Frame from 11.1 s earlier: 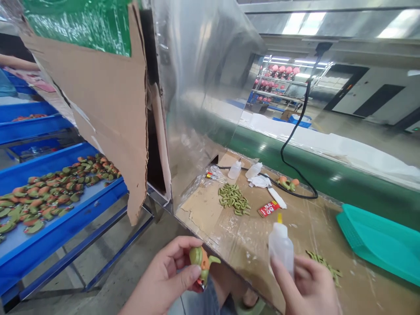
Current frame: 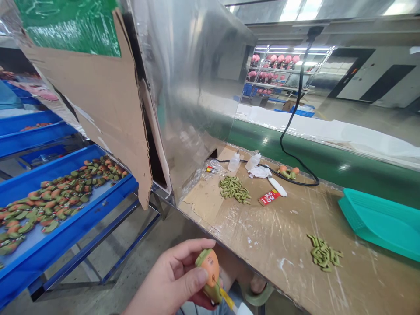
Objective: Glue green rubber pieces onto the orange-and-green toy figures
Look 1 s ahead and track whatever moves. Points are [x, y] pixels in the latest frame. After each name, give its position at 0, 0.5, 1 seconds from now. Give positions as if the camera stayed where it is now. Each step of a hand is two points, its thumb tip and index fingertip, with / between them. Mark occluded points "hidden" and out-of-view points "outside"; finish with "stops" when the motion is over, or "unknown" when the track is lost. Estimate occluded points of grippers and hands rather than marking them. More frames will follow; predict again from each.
left hand: [211, 267]/[214, 244] [213, 267]/[215, 244] [212, 254]/[212, 237]

